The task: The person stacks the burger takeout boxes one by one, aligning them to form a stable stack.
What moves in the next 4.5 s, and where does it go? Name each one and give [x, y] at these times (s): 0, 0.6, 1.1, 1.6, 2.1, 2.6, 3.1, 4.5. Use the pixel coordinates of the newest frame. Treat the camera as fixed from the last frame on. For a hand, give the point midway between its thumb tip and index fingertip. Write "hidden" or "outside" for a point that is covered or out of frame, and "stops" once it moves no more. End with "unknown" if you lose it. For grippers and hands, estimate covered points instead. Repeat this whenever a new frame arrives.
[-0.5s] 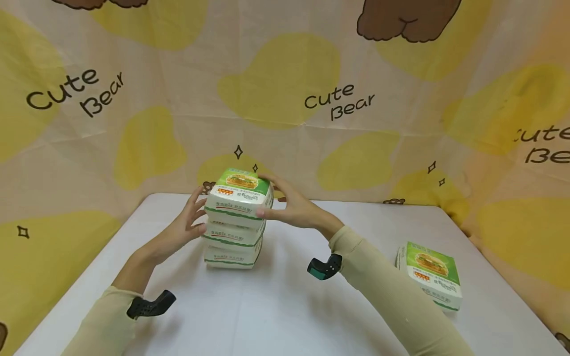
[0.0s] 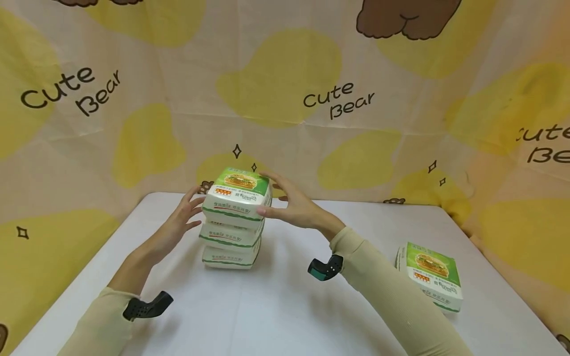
green and white burger box: [430, 277] [430, 277] [430, 277] [430, 277] [430, 277] [430, 277] [430, 277] [413, 271]
left hand: [192, 192] [185, 184] [188, 185] [194, 188] [191, 189] [195, 190] [193, 190] [194, 179]
right hand: [254, 191] [290, 193] [334, 214] [363, 220] [390, 237] [424, 249] [438, 267] [423, 264]

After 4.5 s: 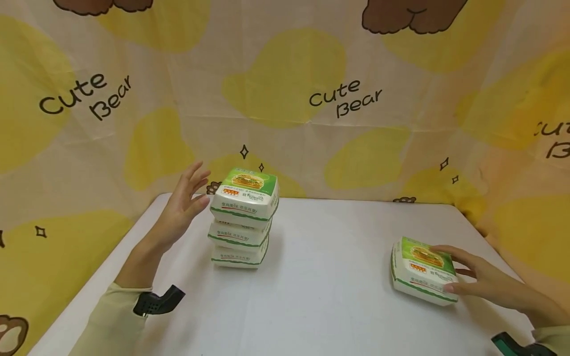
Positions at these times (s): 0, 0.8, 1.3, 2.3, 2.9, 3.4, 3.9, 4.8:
green and white burger box: [424, 271] [389, 235] [379, 237] [374, 239] [376, 241] stops
left hand: [202, 180] [206, 164] [215, 170] [224, 182] stops
right hand: [435, 264] [400, 231] [391, 233] [386, 235] stops

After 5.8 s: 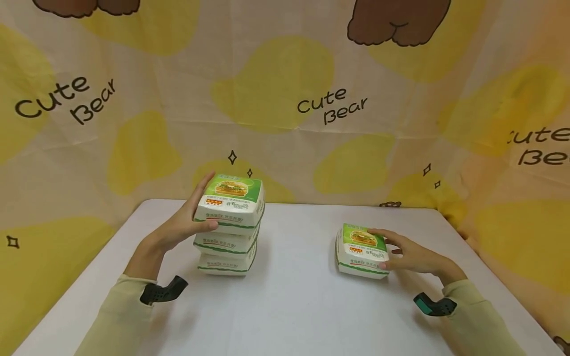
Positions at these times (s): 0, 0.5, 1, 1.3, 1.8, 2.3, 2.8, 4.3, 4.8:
green and white burger box: [362, 251] [363, 248] [364, 238] [360, 235] [351, 220] [330, 210] [307, 201] [215, 176] [211, 176]
left hand: [212, 196] [208, 197] [208, 198] [207, 198] [208, 198] [206, 198] [206, 199] [211, 213] [210, 212]
right hand: [371, 247] [372, 245] [376, 236] [371, 231] [364, 218] [343, 207] [319, 195] [226, 167] [226, 168]

